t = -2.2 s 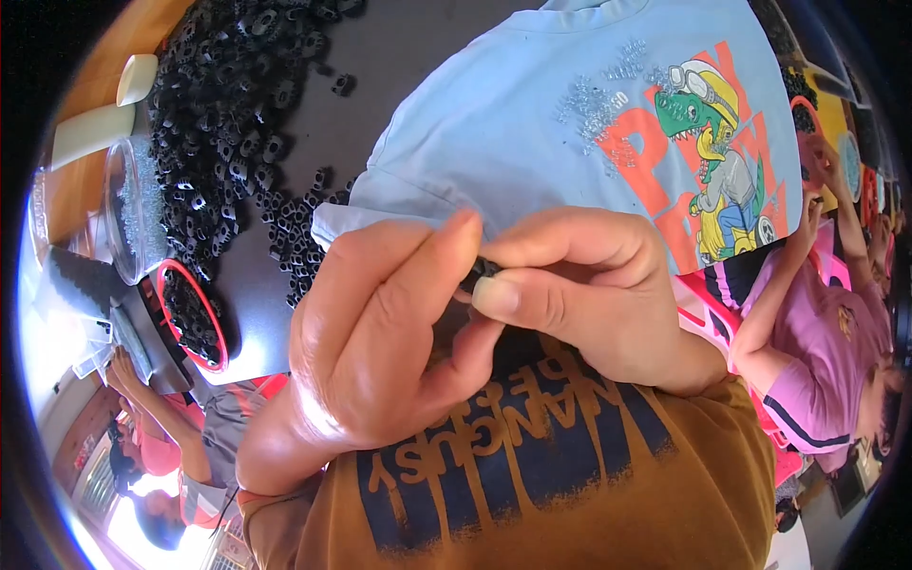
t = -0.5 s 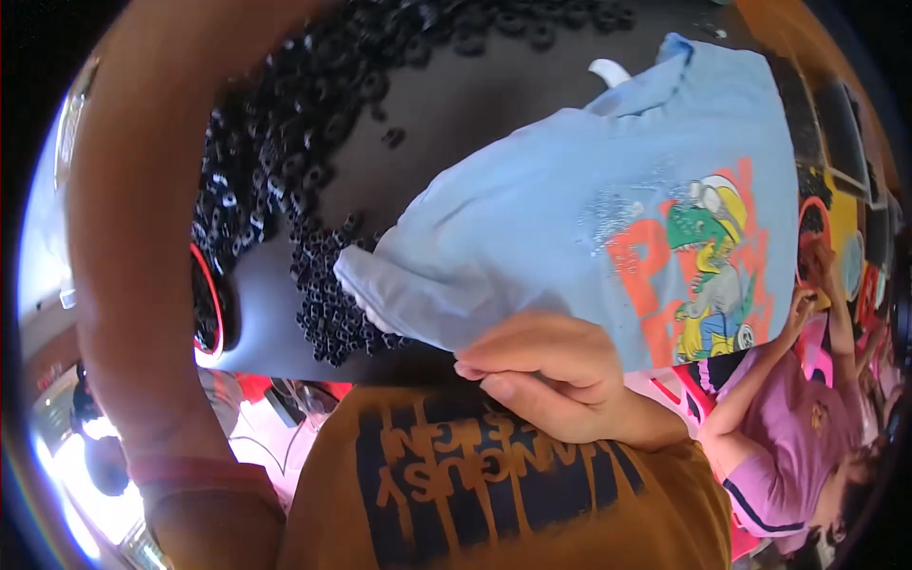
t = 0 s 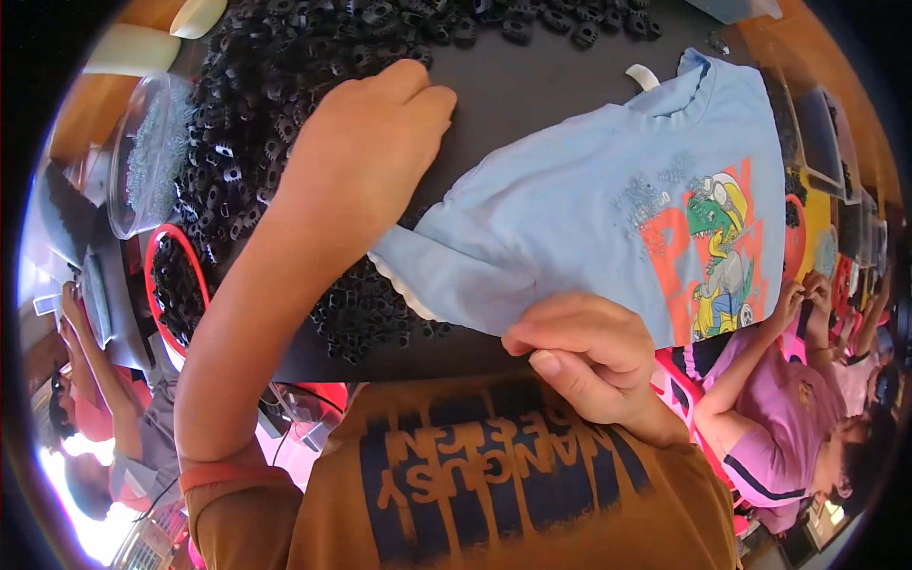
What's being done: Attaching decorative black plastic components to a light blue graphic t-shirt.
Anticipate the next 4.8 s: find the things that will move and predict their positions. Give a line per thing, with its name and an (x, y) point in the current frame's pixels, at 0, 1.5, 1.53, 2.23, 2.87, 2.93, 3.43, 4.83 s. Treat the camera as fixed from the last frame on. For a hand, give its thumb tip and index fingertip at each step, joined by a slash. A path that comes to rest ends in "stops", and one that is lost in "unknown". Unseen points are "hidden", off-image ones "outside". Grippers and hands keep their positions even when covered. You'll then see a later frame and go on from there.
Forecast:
black plastic cord lock housing: hidden (334, 170) (343, 175) (537, 358) (535, 370) (534, 366) (538, 336) (504, 338)
small metal spring: hidden hidden hidden hidden hidden hidden (532, 339) (504, 338)
left hand: (425, 129)/(440, 99) (348, 187)/(331, 160) (354, 196)/(340, 164) (493, 273)/(510, 224) (596, 207)/(599, 185) (593, 204)/(597, 184) (493, 345)/(499, 339) (468, 334)/(471, 202)
right hand: (530, 363)/(516, 340) (540, 353)/(522, 329) (541, 350)/(521, 325) (539, 374)/(545, 341) (525, 389)/(546, 357) (522, 385)/(544, 349) (518, 362)/(539, 315) (511, 366)/(481, 336)

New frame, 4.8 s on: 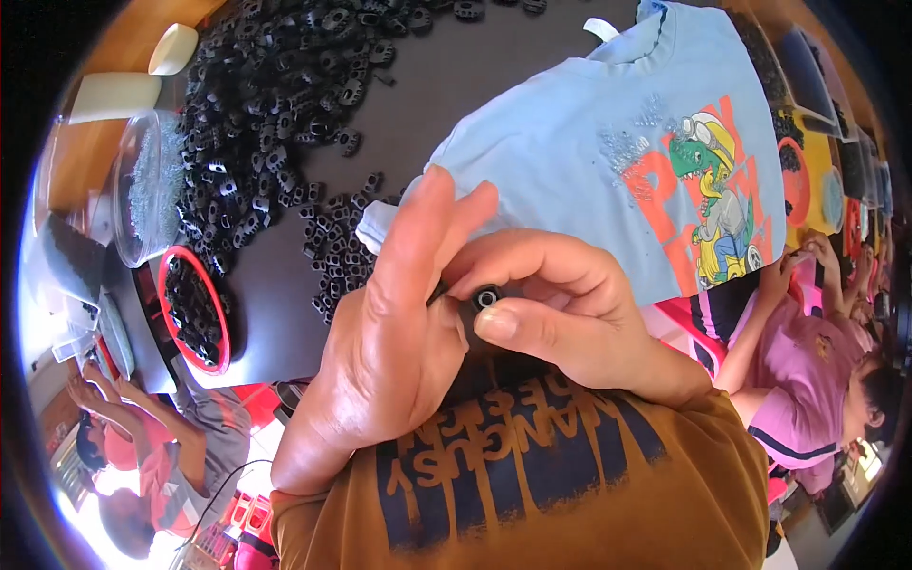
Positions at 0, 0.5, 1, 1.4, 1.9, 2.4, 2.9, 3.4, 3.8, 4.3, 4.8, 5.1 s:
black plastic cord lock housing: (486, 298) (465, 319) (473, 316) (480, 302) (487, 293) (486, 293) (489, 296) (506, 283) (514, 279) (514, 275) outside hidden
small metal spring: (486, 298) (463, 319) (472, 316) (477, 302) (483, 293) (478, 291) hidden hidden hidden hidden hidden hidden
small black plastic plunger: (436, 292) (418, 322) (434, 296) (444, 297) (407, 300) (451, 299) (467, 289) (491, 278) hidden hidden hidden hidden
left hand: (453, 300)/(422, 168) (429, 332)/(346, 203) (422, 317)/(421, 279) (431, 316)/(419, 274) (406, 317)/(414, 277) (430, 318)/(432, 280) (447, 299)/(455, 279) (459, 290)/(473, 261) (476, 281)/(498, 252) (500, 290)/(509, 247) outside unknown
right hand: (496, 325)/(462, 298) (469, 350)/(435, 318) (472, 344)/(454, 305) (477, 334)/(464, 290) (483, 320)/(469, 275) (481, 317)/(480, 281) (491, 317)/(481, 283) (501, 301)/(500, 282) (511, 302)/(510, 281) (517, 299)/(510, 280) (521, 289)/(497, 271) (531, 283)/(506, 273)

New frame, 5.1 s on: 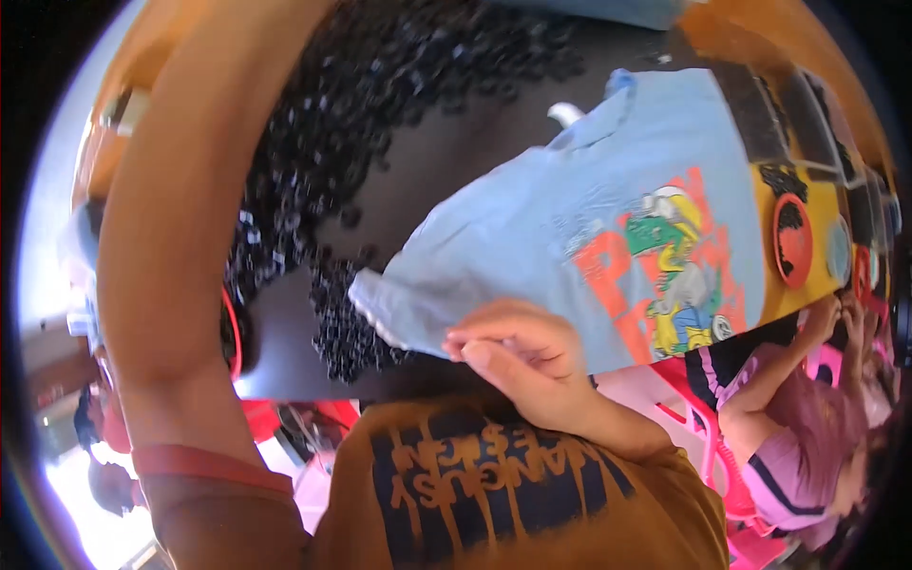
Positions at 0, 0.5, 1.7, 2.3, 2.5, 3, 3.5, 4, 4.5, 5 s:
black plastic cord lock housing: hidden hidden (463, 329) (449, 391) (449, 393) (447, 396) (453, 387) (470, 353) (462, 366) (454, 376)
small metal spring: hidden hidden hidden hidden hidden hidden hidden (436, 343) (446, 361) (453, 375)
left hand: outside (332, 237)/(334, 218) (436, 338)/(438, 320) (527, 267)/(544, 255) (541, 276)/(553, 257) (539, 261)/(553, 252) (532, 276)/(559, 263) (413, 340)/(424, 323) (425, 358)/(449, 343) (450, 392)/(438, 345)
right hand: (479, 344)/(458, 334) (466, 358)/(451, 341) (469, 350)/(458, 309) (446, 405)/(456, 377) (447, 410)/(456, 385) (445, 412)/(455, 388) (444, 405)/(452, 374) (458, 381)/(458, 335) (450, 382)/(453, 355) (456, 390)/(445, 359)

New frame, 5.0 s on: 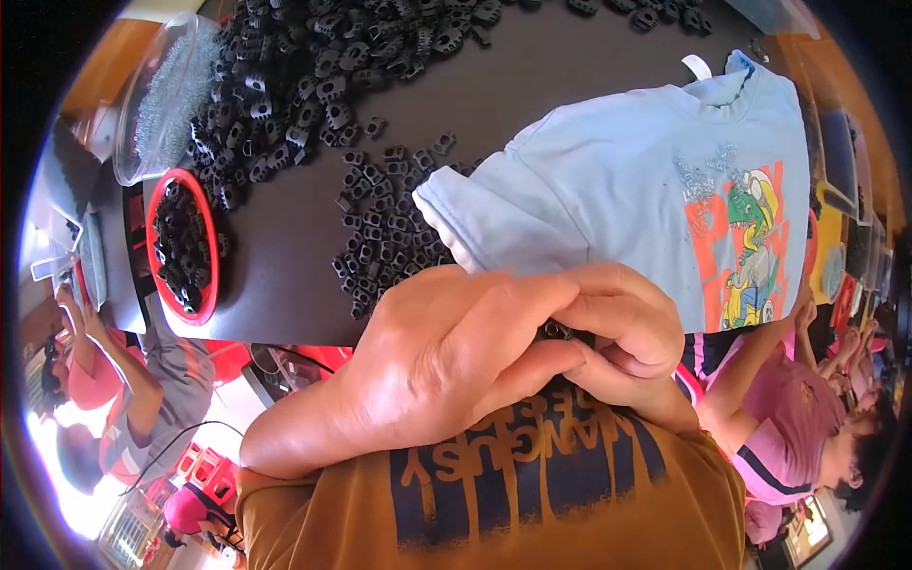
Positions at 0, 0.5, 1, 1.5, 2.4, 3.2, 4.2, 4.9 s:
black plastic cord lock housing: (553, 331) (583, 294) (592, 288) (588, 289) (577, 286) (605, 277) (580, 285) (585, 279)
small metal spring: (551, 329) (580, 292) (590, 288) (583, 286) hidden hidden (575, 283) hidden
small black plastic plunger: hidden hidden (479, 152) (580, 277) (566, 276) (597, 267) (585, 273) (576, 272)
left hand: (551, 353)/(568, 291) (437, 150)/(436, 127) (459, 166)/(457, 147) (564, 283)/(579, 248) (523, 289)/(552, 260) (587, 258)/(586, 247) (574, 273)/(568, 252) (545, 279)/(582, 247)
right hand: (544, 347)/(551, 308) (561, 321)/(574, 261) (578, 315)/(583, 269) (578, 310)/(581, 272) (561, 307)/(573, 279) (588, 295)/(583, 274) (571, 310)/(576, 276) (572, 298)/(573, 277)

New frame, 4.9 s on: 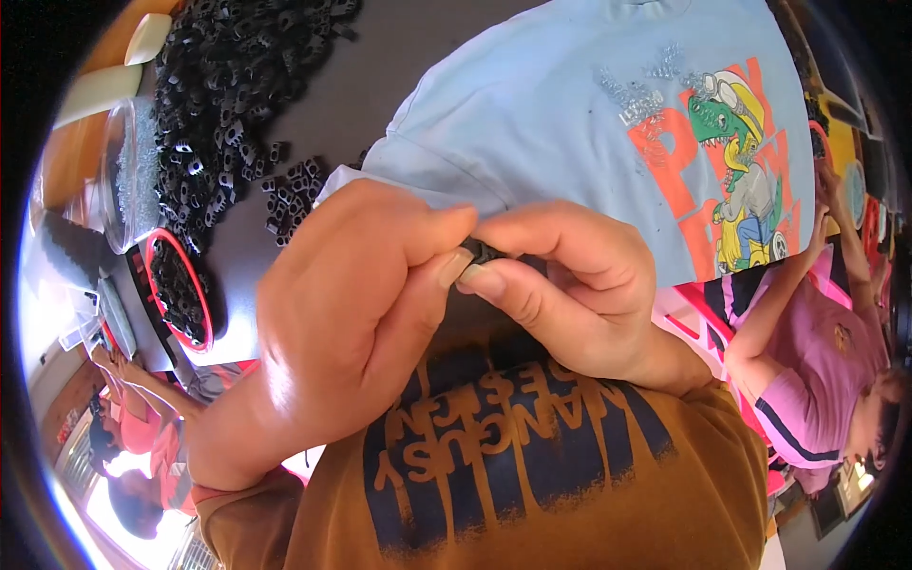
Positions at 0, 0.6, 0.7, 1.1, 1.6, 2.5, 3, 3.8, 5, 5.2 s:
black plastic cord lock housing: (483, 252) (496, 248) (494, 241) (467, 229) hidden hidden hidden hidden hidden hidden
black plastic cord lock housing: hidden hidden hidden hidden hidden hidden (224, 217) (417, 286) (454, 322) (463, 318)
left hand: (432, 263)/(459, 219) (467, 258)/(475, 207) (469, 254)/(478, 193) (462, 253)/(465, 165) unknown
right hand: (477, 276)/(472, 252) (488, 272)/(470, 248) (490, 266)/(472, 244) (518, 270)/(480, 233) (487, 276)/(447, 256) (532, 243)/(515, 216) (528, 248)/(512, 217) (463, 306)/(432, 219) (454, 343)/(475, 306) (466, 348)/(493, 302)

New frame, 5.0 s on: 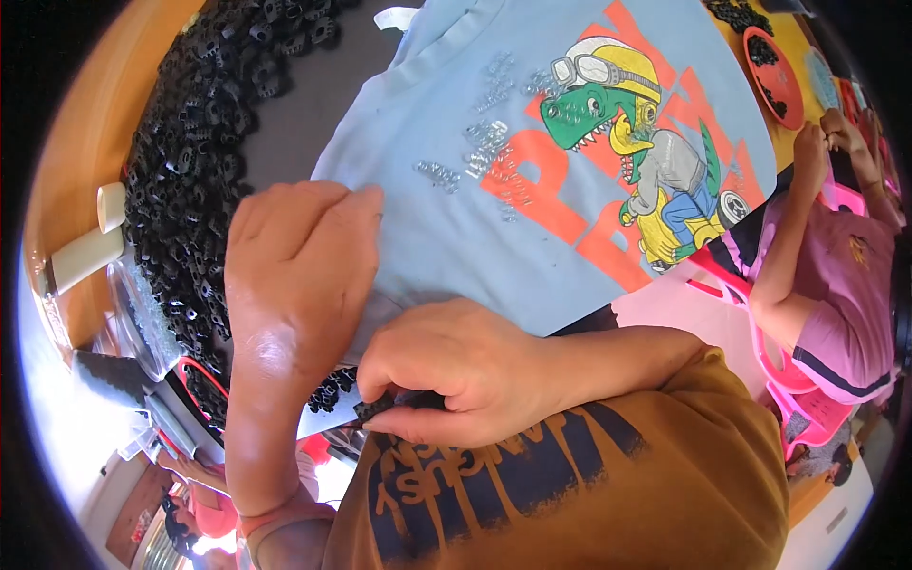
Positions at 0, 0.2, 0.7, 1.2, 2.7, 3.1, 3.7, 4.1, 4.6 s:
black plastic cord lock housing: (373, 409) (377, 405) (378, 408) (405, 319) (499, 266) (501, 238) (455, 290) (442, 305) (437, 333)
small metal spring: hidden hidden (400, 195) (357, 328) (377, 246) (380, 278) (388, 334) (408, 313) hidden
left hand: (365, 236)/(373, 195) (413, 224)/(437, 174) (372, 224)/(390, 180) (341, 344)/(329, 307) (354, 250)/(354, 250) (354, 238)/(354, 224) (350, 309)/(383, 287) (365, 317)/(385, 280) (391, 347)/(399, 324)
right hand: (383, 421)/(381, 396) (392, 424)/(392, 391) (392, 424)/(395, 390) (399, 342)/(378, 307) (451, 274)/(445, 251) (466, 265)/(473, 202) (486, 274)/(429, 258) (473, 279)/(418, 265) (453, 352)/(422, 296)

